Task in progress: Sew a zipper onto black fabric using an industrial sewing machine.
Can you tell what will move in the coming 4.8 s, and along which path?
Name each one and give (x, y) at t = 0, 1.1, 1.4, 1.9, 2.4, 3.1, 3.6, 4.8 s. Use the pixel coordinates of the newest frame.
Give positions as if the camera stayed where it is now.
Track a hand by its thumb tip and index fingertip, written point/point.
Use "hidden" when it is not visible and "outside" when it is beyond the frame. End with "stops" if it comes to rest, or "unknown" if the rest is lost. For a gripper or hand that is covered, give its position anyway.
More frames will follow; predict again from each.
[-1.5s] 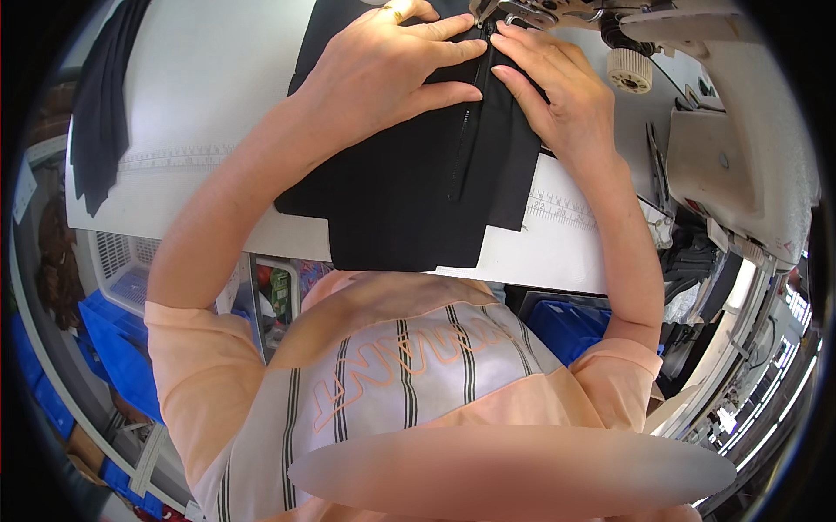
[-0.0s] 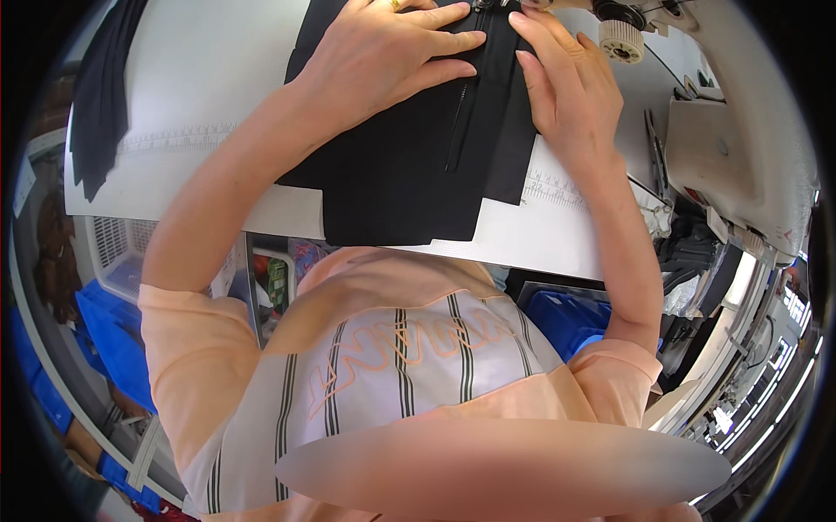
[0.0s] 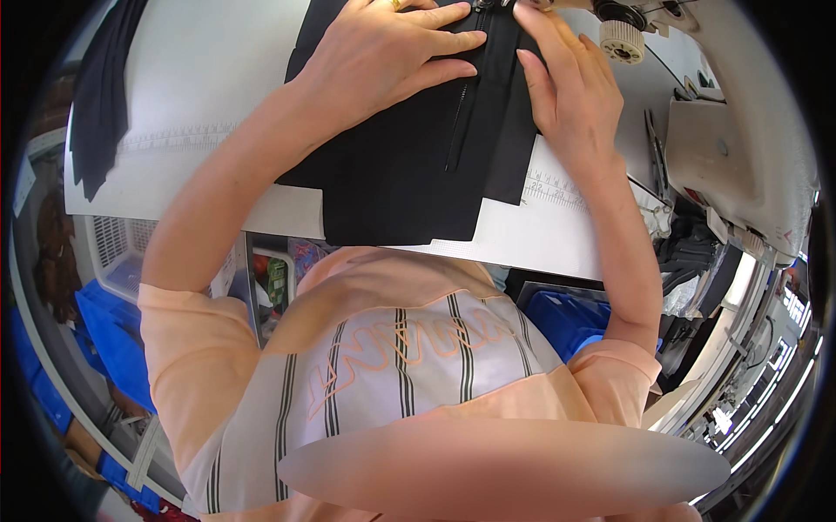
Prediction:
black fabric panel with zipper: (418, 137) (477, 154) (484, 117) (483, 124) (491, 125) (411, 112) (415, 110) (435, 143)
hinged metal seam guide with yellow tape: (533, 4) hidden hidden hidden hidden hidden hidden (517, 18)
left hand: (462, 74)/(473, 37) (406, 149)/(440, 106) (412, 102)/(459, 73) (428, 95)/(472, 77) (422, 101)/(471, 74) (399, 198)/(425, 175) (401, 198)/(427, 177) (428, 129)/(451, 81)
right hand: (528, 52)/(519, 10) (510, 254)/(529, 253) (462, 165)/(458, 153) (459, 176)/(455, 168) (458, 180)/(448, 164) (424, 242)/(441, 225) (425, 241)/(440, 224) (469, 203)/(449, 168)

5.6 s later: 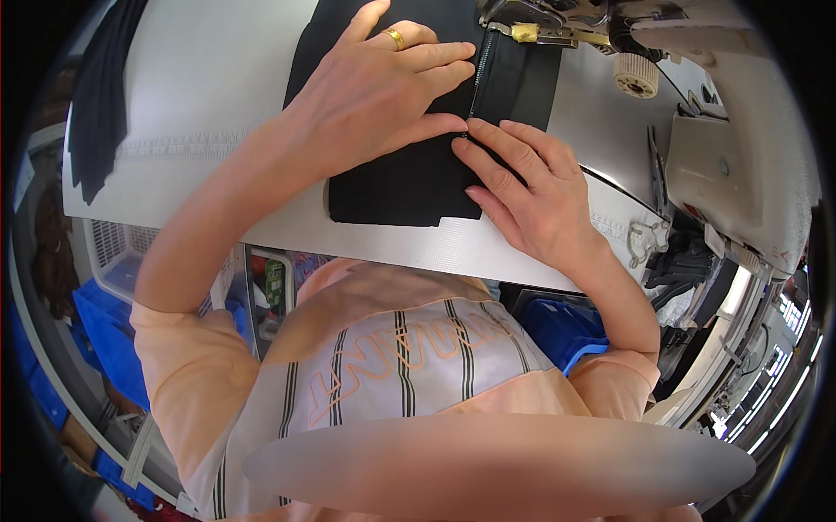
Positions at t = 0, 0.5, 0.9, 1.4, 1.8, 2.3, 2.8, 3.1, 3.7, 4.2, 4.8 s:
black fabric panel with zipper: (438, 111) (440, 108) (454, 33) (465, 63) (491, 54) (483, 49) (496, 46) (559, 68) (550, 78) stops
hinged metal seam guide with yellow tape: (525, 33) (525, 33) (525, 33) (525, 33) (532, 14) stops
left hand: (449, 113)/(467, 63) (456, 85)/(469, 50) (444, 112)/(462, 67) (460, 84)/(475, 46) (453, 77)/(472, 45) (467, 70)/(478, 37) (456, 69)/(475, 36) (450, 66)/(468, 33) (425, 50)/(473, 29) (441, 52)/(466, 32) (448, 48)/(467, 31)
right hand: (476, 189)/(461, 149) (485, 144)/(472, 101) (490, 113)/(481, 69) (498, 97)/(498, 71) (565, 39)/(536, 43) (499, 85)/(498, 42) (500, 78)/(524, 41) (471, 158)/(506, 89) (810, 254)/(810, 250) (797, 272)/(792, 254) (790, 271)/(789, 259)

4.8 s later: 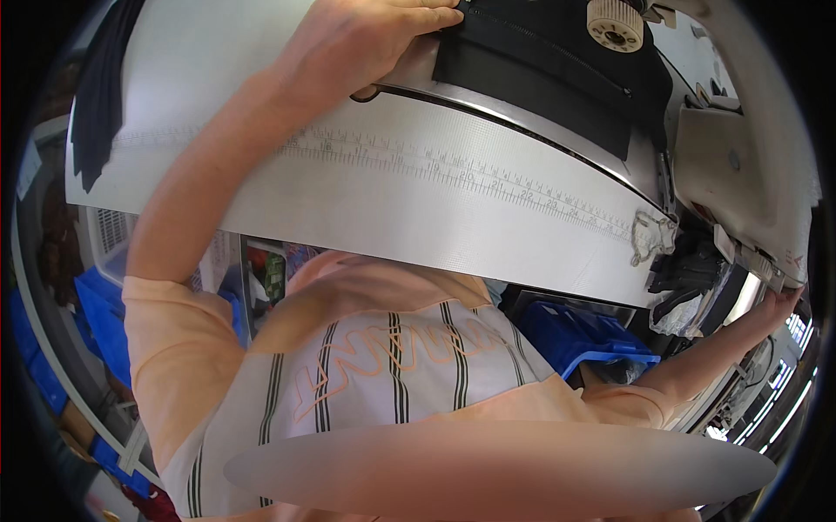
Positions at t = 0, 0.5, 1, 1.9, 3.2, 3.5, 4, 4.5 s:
black fabric panel with zipper: (542, 63) (548, 62) (547, 60) (556, 61) (540, 72) (543, 71) (542, 73) (547, 109)
left hand: (431, 31)/(451, 14) (430, 24)/(450, 11) (418, 21)/(456, 8) (432, 31)/(453, 14) (449, 38)/(416, 60) (459, 38)/(413, 55) (433, 76)/(415, 65) (398, 124)/(439, 112)
right hand: (800, 280)/(798, 268) (787, 288)/(796, 271) (813, 274)/(814, 262) (790, 286)/(789, 265) (459, 169)/(451, 111) unknown

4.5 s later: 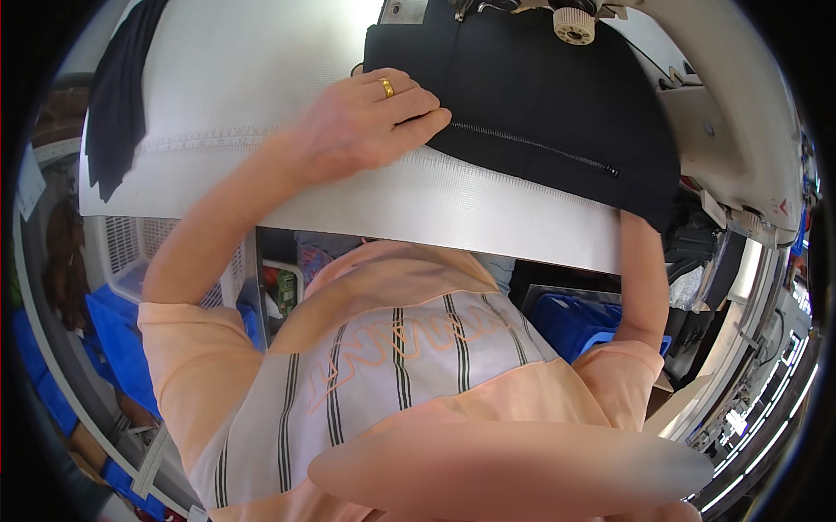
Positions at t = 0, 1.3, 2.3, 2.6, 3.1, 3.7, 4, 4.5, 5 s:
black fabric panel with zipper: (536, 104) (532, 51) (539, 49) (542, 46) (548, 55) (545, 50) (540, 50) (528, 43) (520, 37)
left hand: (410, 126)/(446, 113) (432, 52)/(452, 31) (434, 56)/(451, 31) (440, 49)/(451, 29) (435, 50)/(449, 28) (441, 51)/(455, 28) (435, 60)/(452, 32) (434, 50)/(457, 29) (424, 60)/(454, 37)
right hand: (608, 92)/(584, 76) (798, 211)/(811, 211) (803, 226)/(796, 219) (799, 240)/(794, 229) (793, 250)/(792, 233) (798, 243)/(794, 228) (791, 246)/(790, 229) (554, 100)/(550, 75) (497, 69)/(479, 45)

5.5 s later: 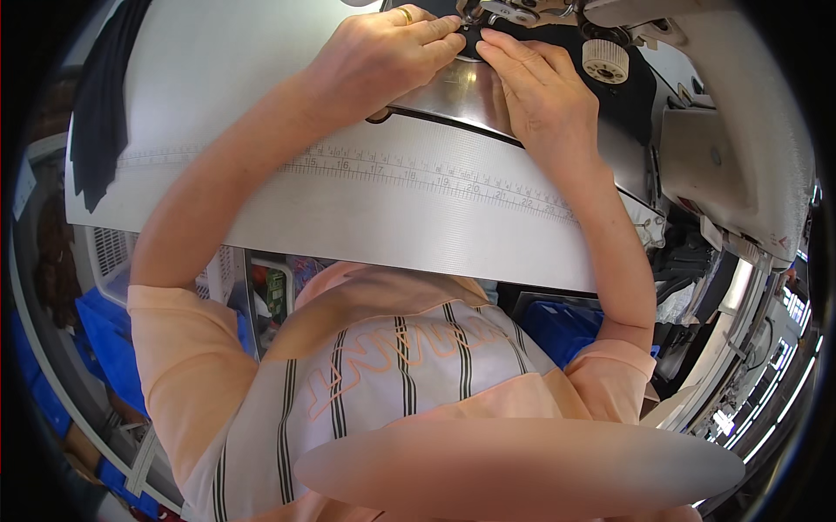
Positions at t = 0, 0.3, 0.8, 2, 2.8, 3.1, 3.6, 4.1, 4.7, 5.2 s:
black fabric panel with zipper: (529, 42) (534, 42) (547, 120) (495, 163) (496, 160) (495, 158) (488, 157) (487, 158) (511, 143) (507, 152)
hinged metal seam guide with yellow tape: (513, 13) (513, 13) (513, 13) (513, 13) (513, 13) (513, 13) (515, 13) (509, 31) hidden hidden
left hand: (433, 55)/(461, 32) (428, 50)/(462, 29) (417, 43)/(448, 19) (450, 106)/(462, 46) (447, 98)/(472, 46) (452, 99)/(467, 42) (452, 102)/(462, 46) (450, 95)/(459, 42) (427, 243)/(458, 196) (457, 195)/(425, 177)
right hand: (505, 72)/(484, 45) (503, 69)/(483, 44) (545, 204)/(543, 179) (807, 254)/(806, 248) (469, 122)/(501, 23) unknown

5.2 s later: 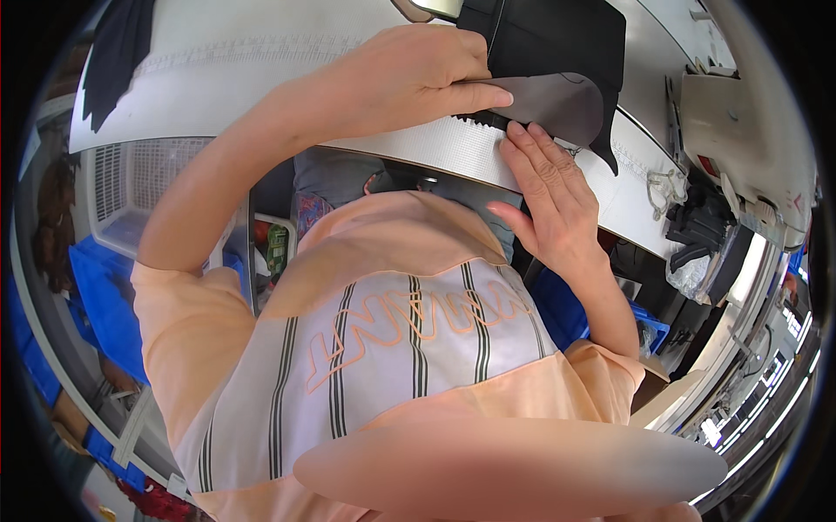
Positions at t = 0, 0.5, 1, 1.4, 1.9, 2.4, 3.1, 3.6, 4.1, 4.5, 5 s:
black fabric panel with zipper: (542, 72) (532, 76) (520, 84) (530, 71) (530, 67) (529, 65) (531, 44) (529, 34) (525, 18) stops
left hand: (494, 99)/(458, 89) (423, 145)/(483, 117) (423, 153)/(476, 122) (426, 187)/(460, 137) (447, 43)/(477, 24) (451, 48)/(477, 22) (475, 22)/outside (478, 20)/outside (486, 14)/outside stops
right hand: (492, 202)/(513, 150) (501, 243)/(519, 195) (535, 69)/(510, 26) (505, 148)/(482, 103) (500, 158)/(471, 114) (501, 158)/(472, 113) (515, 100)/(488, 61) (523, 61)/(499, 22) (546, 19)/outside outside outside

